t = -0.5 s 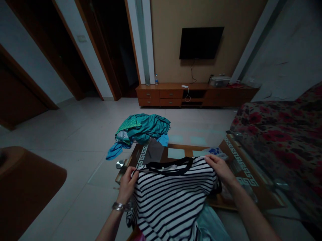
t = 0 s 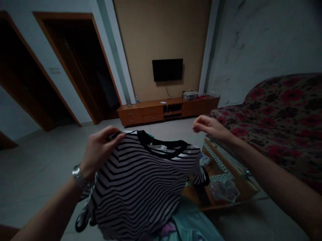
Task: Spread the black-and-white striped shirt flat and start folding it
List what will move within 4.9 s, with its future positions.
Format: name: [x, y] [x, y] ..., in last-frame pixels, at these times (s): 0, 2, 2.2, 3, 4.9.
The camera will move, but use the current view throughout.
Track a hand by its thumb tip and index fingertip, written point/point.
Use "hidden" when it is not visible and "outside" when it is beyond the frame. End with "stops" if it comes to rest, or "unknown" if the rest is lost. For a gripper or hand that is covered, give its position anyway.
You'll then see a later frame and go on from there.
black-and-white striped shirt: [143, 186] [257, 141] [245, 158] [180, 160] [180, 168]
left hand: [124, 136]/[120, 137] [234, 106]/[224, 117] [216, 135]/[212, 140] [153, 157]/[155, 156] [176, 150]/[175, 145]

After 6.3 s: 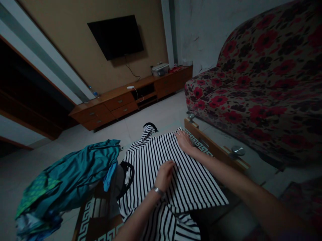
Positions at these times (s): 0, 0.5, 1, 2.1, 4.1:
black-and-white striped shirt: [162, 174] [157, 169] [159, 171] [156, 167] [132, 221]
left hand: [170, 170]/[176, 164] [144, 139]/[141, 137] [146, 142]/[145, 138] [146, 142]/[142, 138] outside
right hand: [178, 137]/[175, 134] [174, 138]/[175, 133] [176, 127]/[176, 124] [166, 133]/[165, 130] [178, 168]/[180, 169]

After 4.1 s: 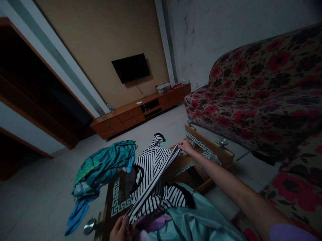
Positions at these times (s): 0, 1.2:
black-and-white striped shirt: [153, 171] [152, 178]
left hand: [130, 214]/[130, 217] [132, 213]/[132, 204]

